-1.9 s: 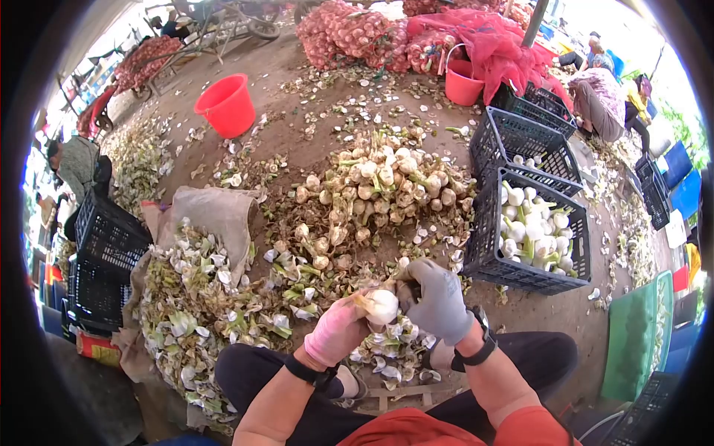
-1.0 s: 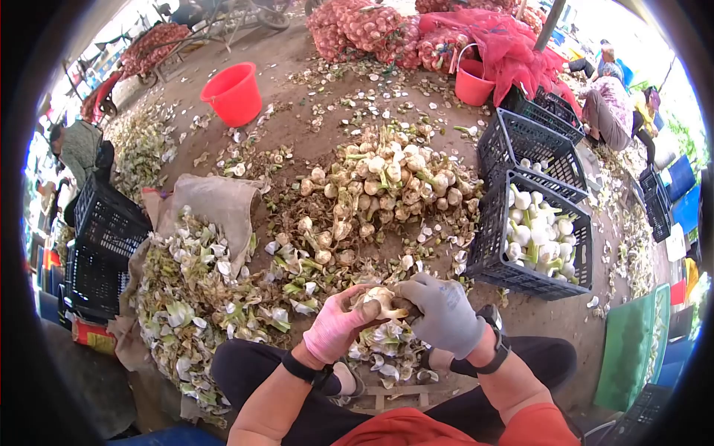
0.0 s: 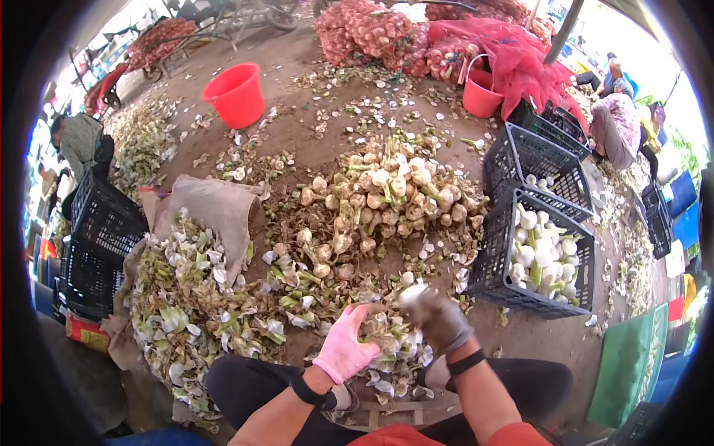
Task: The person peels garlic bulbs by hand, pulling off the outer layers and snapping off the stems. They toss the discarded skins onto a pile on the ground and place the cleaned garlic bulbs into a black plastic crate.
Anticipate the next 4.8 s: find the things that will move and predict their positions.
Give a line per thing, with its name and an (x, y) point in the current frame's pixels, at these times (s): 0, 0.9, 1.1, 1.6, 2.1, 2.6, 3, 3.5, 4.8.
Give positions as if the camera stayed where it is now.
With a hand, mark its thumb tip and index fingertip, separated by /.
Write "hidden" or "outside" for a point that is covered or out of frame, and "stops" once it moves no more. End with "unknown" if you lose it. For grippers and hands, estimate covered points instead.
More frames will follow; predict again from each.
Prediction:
garlic bulb with thin green stem: (346, 271) (342, 282) (342, 299) (368, 327) (363, 327) (369, 333) (364, 340) (370, 333) (519, 167)
left hand: (388, 343)/(381, 311) (355, 313)/(342, 286) (359, 316)/(341, 289) (376, 338)/(363, 308) (370, 336)/(365, 303) (361, 323)/(380, 306) (374, 353)/(370, 305) (366, 332)/(378, 307) (382, 338)/(376, 309)
right hand: (431, 293)/(419, 285) (352, 286)/(347, 282) (367, 296)/(355, 290) (381, 309)/(379, 292) (392, 313)/(386, 301) (406, 312)/(400, 300) (406, 315)/(401, 286) (397, 331)/(392, 317) (504, 188)/(486, 183)

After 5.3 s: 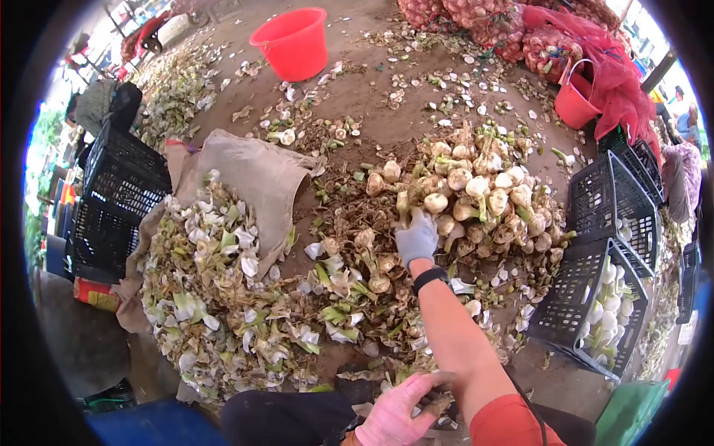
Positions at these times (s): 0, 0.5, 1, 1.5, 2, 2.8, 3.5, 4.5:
garlic bulb with pale stem: (411, 219) (421, 328) (469, 415) (453, 406) (434, 413) (432, 418) (449, 433) (413, 388)
left hand: (443, 403)/(447, 380) (420, 392)/(414, 346) (464, 422)/(482, 413) (451, 419)/(462, 391) (430, 394)/(438, 376) (452, 419)/(454, 401) (453, 419)/(463, 393) (387, 354)/(408, 363)
right hand: (399, 223)/(412, 213) (449, 334)/(451, 313) (494, 399)/(489, 387) (480, 404)/(476, 387) (472, 427)/(463, 422) (478, 391)/(472, 383) (473, 433)/(472, 418) outside

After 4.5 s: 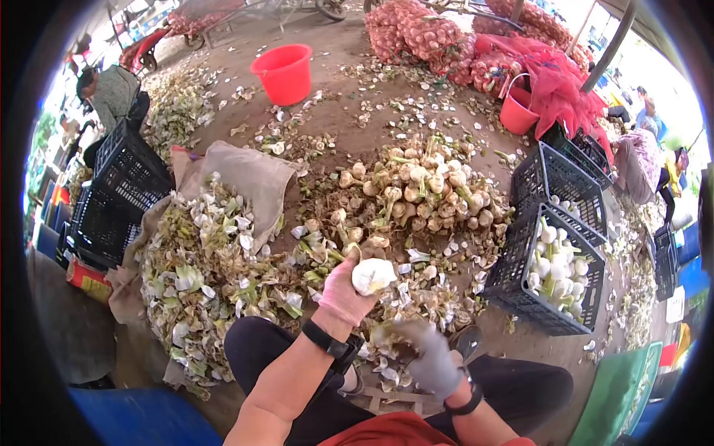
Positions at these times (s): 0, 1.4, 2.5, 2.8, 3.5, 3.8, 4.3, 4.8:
garlic bulb with pale stem: (373, 275) (385, 288) hidden hidden hidden hidden hidden hidden
large garlic bulb with thick green stem: (379, 241) (379, 241) (379, 241) (381, 252) (413, 300) (409, 298) (408, 293) (409, 302)
left hand: (352, 247)/(366, 247) (361, 263)/(372, 264) (406, 313)/(408, 299) (394, 294)/(395, 281) (416, 317)/(415, 275) (413, 315)/(409, 273) (386, 270)/(404, 276) (412, 320)/(415, 283)
right hand: (395, 351)/(388, 331) (359, 382)/(354, 379) (383, 244)/(392, 233) (375, 255)/(385, 247) (429, 284)/(423, 278) (427, 291)/(422, 289) (439, 291)/(436, 279) (448, 286)/(445, 271)

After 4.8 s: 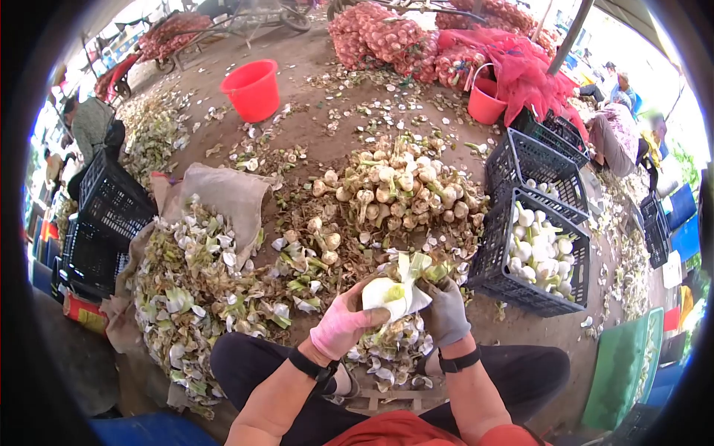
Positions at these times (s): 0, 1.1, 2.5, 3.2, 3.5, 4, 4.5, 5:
garlic bulb with long stem: (329, 258) (329, 258) (328, 256) (350, 289) (380, 282) (380, 285) (363, 298) (387, 304)
left hand: (384, 314)/(386, 279) (387, 302)/(395, 285) (371, 299)/(367, 280) (352, 305)/(346, 271) (380, 300)/(379, 264) (384, 294)/(375, 265) (340, 260)/(358, 266) (394, 300)/(393, 287)
right hand: (420, 278)/(416, 264) (420, 300)/(418, 293) (325, 257)/(330, 243) (361, 280)/(356, 277) (394, 267)/(390, 258) (403, 285)/(401, 269) (395, 311)/(386, 302) (408, 305)/(397, 291)

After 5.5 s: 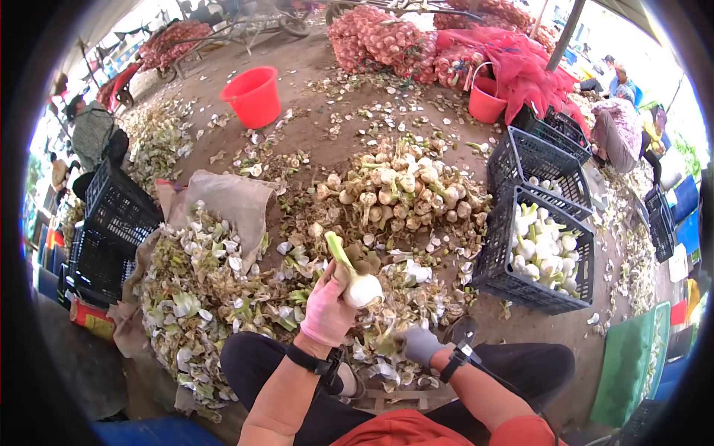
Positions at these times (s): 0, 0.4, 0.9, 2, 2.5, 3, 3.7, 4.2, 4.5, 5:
garlic bulb with long stem: (361, 290) (373, 285) (372, 275) (485, 218) hidden hidden hidden hidden hidden hidden
garlic bulb with long stem: hidden hidden hidden hidden (364, 196) (366, 250) (386, 278) (379, 287) (383, 287) (419, 300)
left hand: (337, 264)/(357, 253) (351, 263)/(379, 260) (346, 265)/(362, 257) (333, 264)/(340, 265) (350, 274)/(355, 273) (362, 280)/(349, 250) (390, 292)/(377, 261) (355, 274)/(384, 277) (384, 284)/(388, 274) (421, 323)/(421, 278)
right hand: (404, 349)/(396, 342) (401, 297)/(397, 285) (392, 330)/(403, 297) (480, 225)/(478, 214) (369, 211)/(358, 200) (371, 250)/(366, 246) (405, 270)/(400, 263) (404, 279)/(398, 264) (415, 279)/(408, 265) (440, 274)/(431, 253)

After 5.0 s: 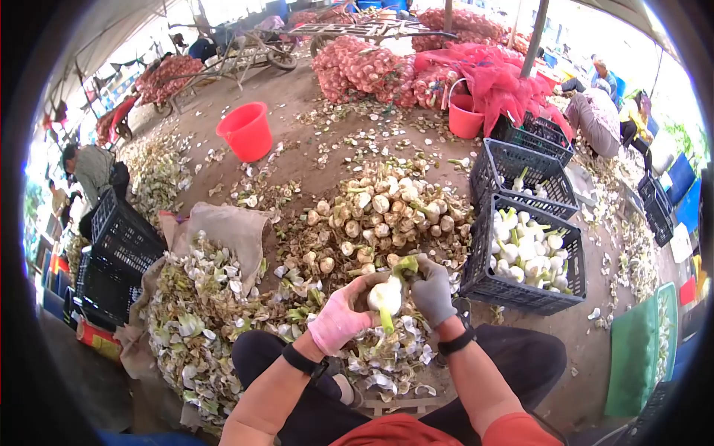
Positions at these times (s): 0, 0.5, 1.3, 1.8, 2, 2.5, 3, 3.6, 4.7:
garlic bulb with long stem: (385, 298) (399, 287) (373, 285) (364, 283) (363, 297) hidden hidden (340, 303) hidden
garlic bulb with green stem: (393, 260) (393, 260) (393, 260) (393, 260) (385, 261) (361, 276) (368, 280) (359, 281) (363, 275)
left hand: (388, 318)/(387, 279) (404, 300)/(401, 279) (386, 272)/(385, 283) (377, 269)/(380, 270) (381, 284)/(384, 285) (371, 277)/(358, 259) (370, 290)/(357, 259) (334, 256)/(361, 265) (346, 264)/(348, 262)
right hand: (413, 279)/(402, 261) (415, 288)/(413, 276) (397, 264)/(400, 257) (392, 275)/(396, 264) (379, 266)/(389, 253) (366, 286)/(363, 259) (371, 262)/(371, 255) (384, 275)/(378, 264) (372, 339)/(363, 317)

